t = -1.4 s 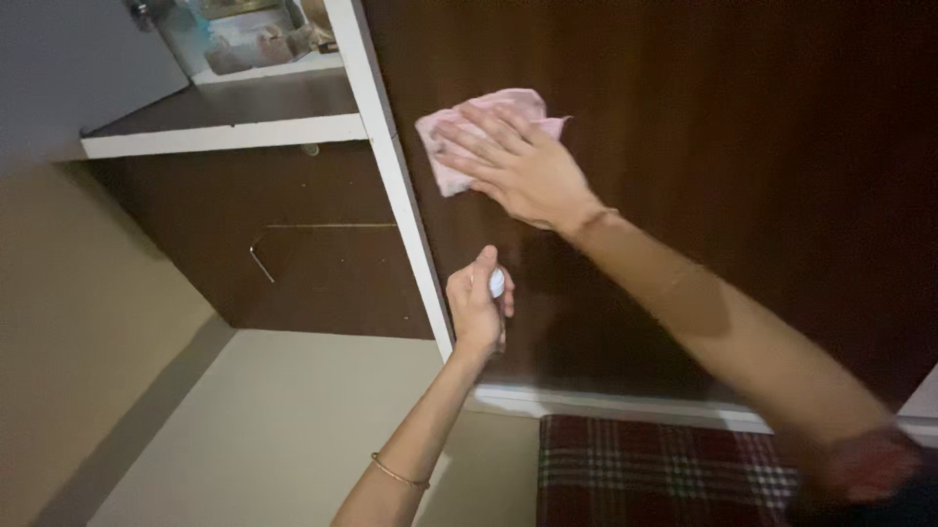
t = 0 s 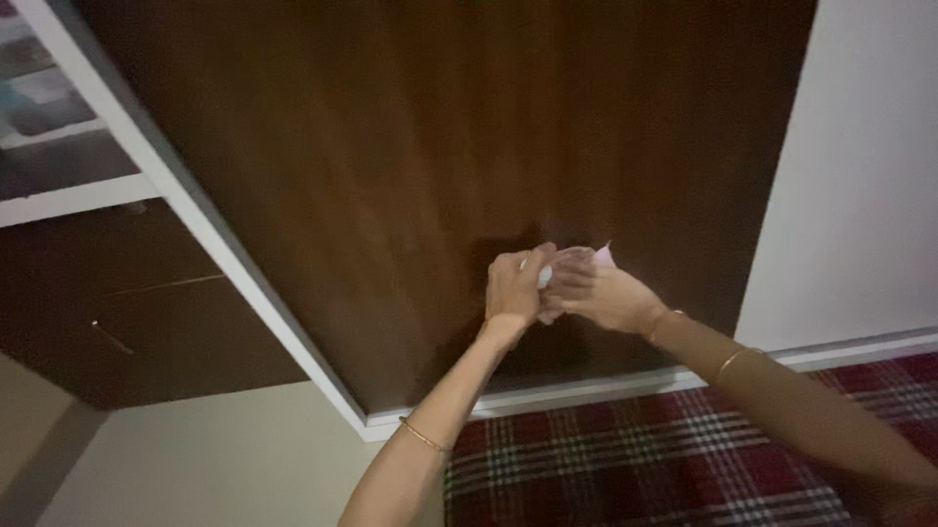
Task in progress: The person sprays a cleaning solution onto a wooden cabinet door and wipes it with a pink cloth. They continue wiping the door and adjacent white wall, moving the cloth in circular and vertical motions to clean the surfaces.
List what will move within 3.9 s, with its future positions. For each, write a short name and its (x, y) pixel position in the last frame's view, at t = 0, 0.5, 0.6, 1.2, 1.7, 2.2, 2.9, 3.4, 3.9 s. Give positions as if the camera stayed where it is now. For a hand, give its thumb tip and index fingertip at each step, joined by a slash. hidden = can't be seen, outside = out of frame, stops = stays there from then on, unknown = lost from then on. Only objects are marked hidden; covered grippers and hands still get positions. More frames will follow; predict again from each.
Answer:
pink cloth: (575, 275) (561, 277) (558, 276) (530, 202) (487, 167) (478, 267) (468, 223) (524, 166) (577, 257)
small clear spray bottle with white top: (536, 294) (489, 280) (479, 275) (447, 293) (405, 302) (395, 310) (415, 306) (437, 305) (445, 303)
left hand: (546, 242)/(551, 274) (484, 221)/(501, 251) (468, 216)/(488, 248) (426, 233)/(452, 267) (380, 242)/(410, 276) (372, 247)/(400, 283) (393, 244)/(420, 278) (417, 242)/(443, 280) (426, 241)/(452, 277)
right hand: (577, 311)/(551, 298) (566, 312)/(527, 293) (564, 309)/(523, 290) (510, 244)/(482, 216) (486, 205)/(444, 176) (487, 293)/(440, 280) (467, 253)/(431, 228) (520, 210)/(479, 182) (563, 294)/(537, 261)

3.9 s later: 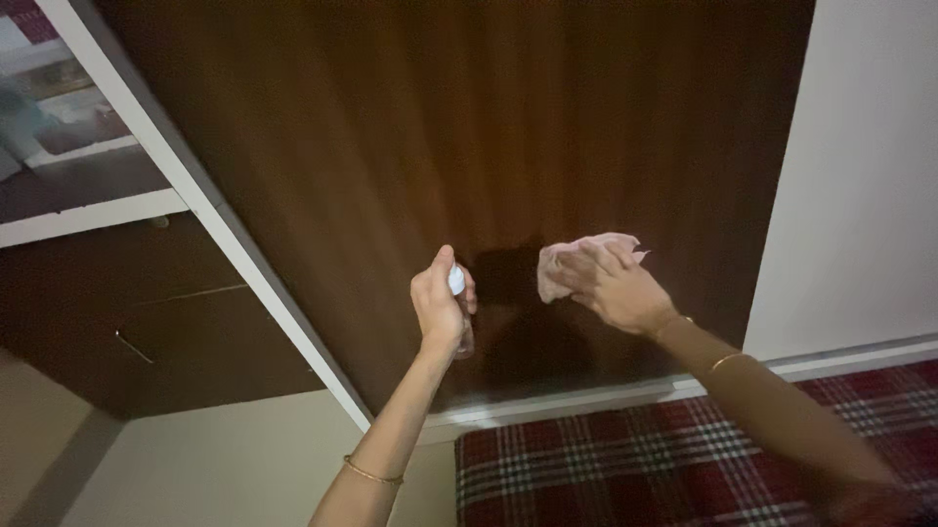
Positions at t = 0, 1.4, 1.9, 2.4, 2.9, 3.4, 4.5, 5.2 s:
pink cloth: (588, 263) (623, 146) (475, 219) (605, 207) (490, 271) (676, 236) (677, 121) (689, 228)
small clear spray bottle with white top: (460, 309) (434, 312) (446, 307) (439, 312) (447, 314) (561, 293) (612, 258) (573, 280)
left hand: (442, 249)/(466, 284) (412, 250)/(440, 287) (427, 249)/(454, 276) (419, 252)/(446, 288) (430, 254)/(455, 290) (570, 231)/(577, 274) (603, 187)/(622, 231) (568, 211)/(583, 252)
right hand: (574, 300)/(548, 267) (589, 187)/(596, 138) (448, 262)/(446, 213) (575, 242)/(577, 202) (467, 313)/(454, 279) (657, 270)/(640, 236) (638, 162)/(640, 112) (686, 262)/(652, 238)

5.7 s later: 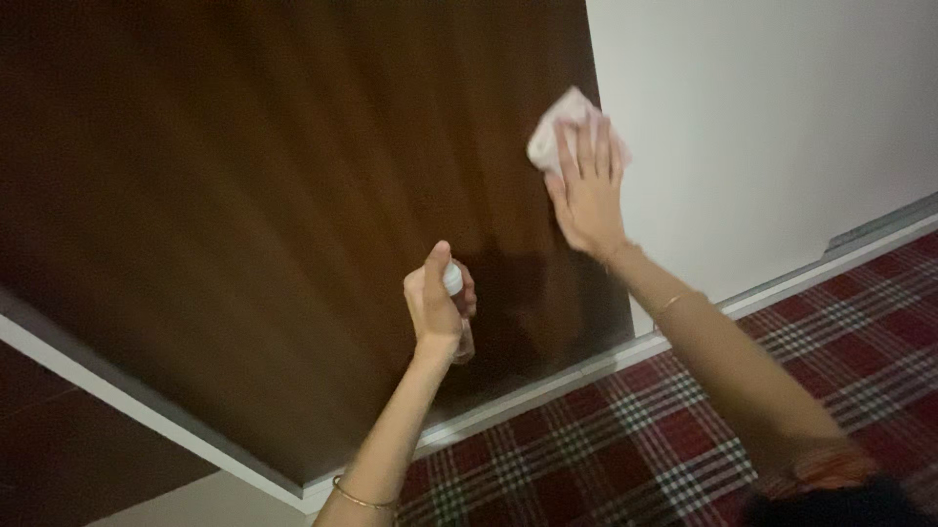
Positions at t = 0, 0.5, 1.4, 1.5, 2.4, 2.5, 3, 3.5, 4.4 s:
pink cloth: (576, 136) (592, 179) (461, 167) (503, 142) (513, 223) (557, 195) (544, 255) (538, 249) (434, 208)
small clear spray bottle with white top: (457, 309) (433, 318) (372, 337) (366, 338) (404, 336) (403, 337) (406, 337) (379, 340) (287, 352)
left hand: (438, 243)/(464, 286) (422, 249)/(443, 293) (340, 271)/(375, 304) (336, 271)/(369, 305) (378, 271)/(407, 306) (376, 273)/(406, 309) (379, 272)/(410, 309) (349, 275)/(382, 310) (239, 288)/(287, 322)
right hand: (548, 175)/(558, 129) (567, 201)/(591, 160) (450, 213)/(421, 180) (487, 187)/(467, 146) (512, 256)/(477, 239) (557, 224)/(527, 201) (501, 259)/(546, 238) (543, 278)/(516, 261) (424, 247)/(398, 216)

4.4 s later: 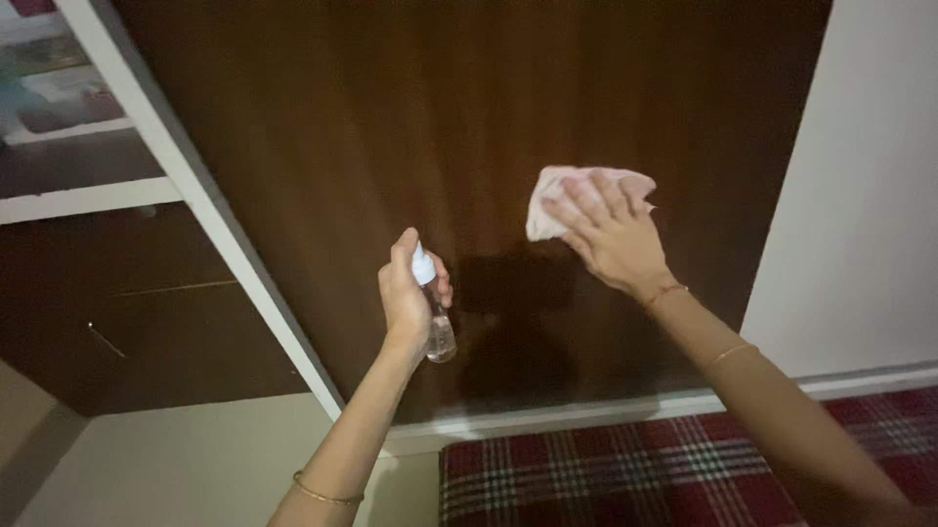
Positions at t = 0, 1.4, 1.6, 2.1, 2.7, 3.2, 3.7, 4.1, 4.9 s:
pink cloth: (586, 199) (423, 208) (449, 234) (379, 120) (472, 28) (358, 69) outside (286, 103) (469, 302)
small clear spray bottle with white top: (432, 302) (356, 331) (348, 327) (361, 313) (343, 292) (332, 289) (330, 299) (336, 313) (399, 413)
left hand: (407, 231)/(437, 273) (327, 266)/(361, 303) (315, 260)/(349, 299) (327, 246)/(363, 284) (300, 218)/(345, 260) (273, 219)/(326, 255) (279, 228)/(330, 265) (296, 242)/(340, 278) (385, 361)/(406, 388)
right hand: (563, 235)/(548, 199) (407, 254)/(375, 216) (443, 272)/(408, 241) (358, 177)/(323, 128) (448, 94)/(421, 30) (354, 134)/(301, 78) (304, 39)/outside (284, 163)/(226, 117) (476, 334)/(434, 314)

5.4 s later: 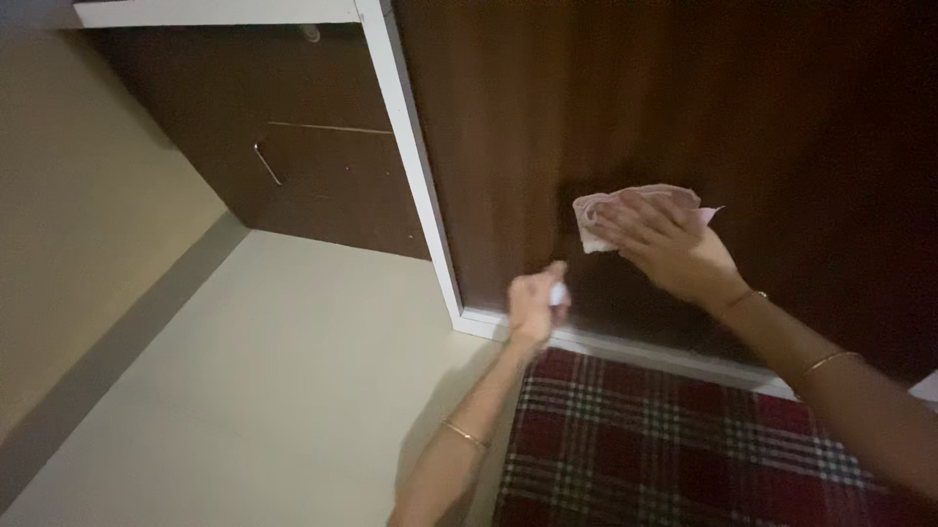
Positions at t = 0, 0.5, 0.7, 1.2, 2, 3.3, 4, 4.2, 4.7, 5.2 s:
pink cloth: (638, 215) (635, 205) (592, 163) (559, 266) (521, 247) (642, 233) (564, 164) (665, 175) (496, 147) (528, 257)
small clear spray bottle with white top: (551, 312) (522, 295) (517, 297) (482, 306) (447, 286) (447, 297) (483, 289) (468, 292) (446, 291) (457, 321)
left hand: (559, 265)/(564, 301) (542, 255)/(538, 292) (533, 259)/(530, 297) (487, 264)/(494, 298) (444, 242)/(453, 277) (445, 253)/(454, 282) (481, 241)/(492, 277) (465, 240)/(476, 275) (440, 248)/(452, 279) (466, 281)/(468, 314)
right hand: (627, 256)/(596, 220) (619, 238)/(589, 210) (567, 205)/(550, 168) (551, 283)/(525, 275) (514, 264)/(487, 252) (651, 262)/(606, 237) (571, 207)/(551, 178) (640, 216)/(614, 176) (472, 192)/(450, 148) (543, 274)/(504, 256)

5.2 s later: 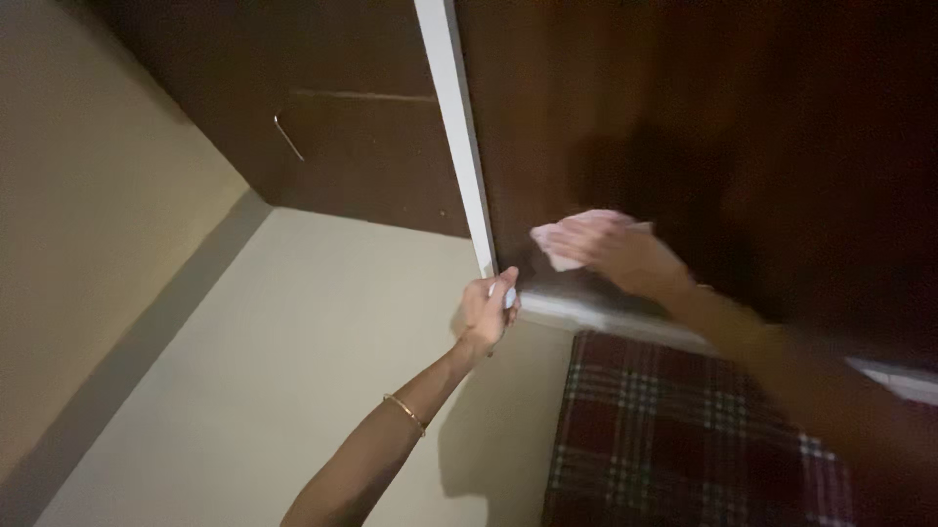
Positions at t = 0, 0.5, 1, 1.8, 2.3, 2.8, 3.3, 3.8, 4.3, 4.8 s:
pink cloth: (580, 237) (679, 278) (693, 279) (584, 293) (551, 229) (544, 257) (527, 254) (558, 293) (692, 280) (691, 277)
small clear spray bottle with white top: (503, 312) (539, 316) (581, 311) (496, 332) (493, 323) (479, 325) (482, 330) (493, 335) (555, 333) (607, 344)
left hand: (513, 268)/(515, 303) (555, 279)/(553, 311) (591, 275)/(600, 298) (493, 290)/(501, 322) (489, 278)/(499, 310) (474, 282)/(485, 316) (478, 289)/(488, 321) (490, 290)/(499, 323) (556, 284)/(561, 319) (612, 289)/(616, 323)
right hand: (597, 256)/(554, 237) (694, 292)/(641, 280) (702, 296)/(653, 273) (584, 313)/(560, 297) (565, 255)/(521, 229) (543, 285)/(516, 259) (535, 279)/(502, 253) (562, 315)/(540, 296) (690, 319)/(660, 296) (706, 298)/(660, 273)

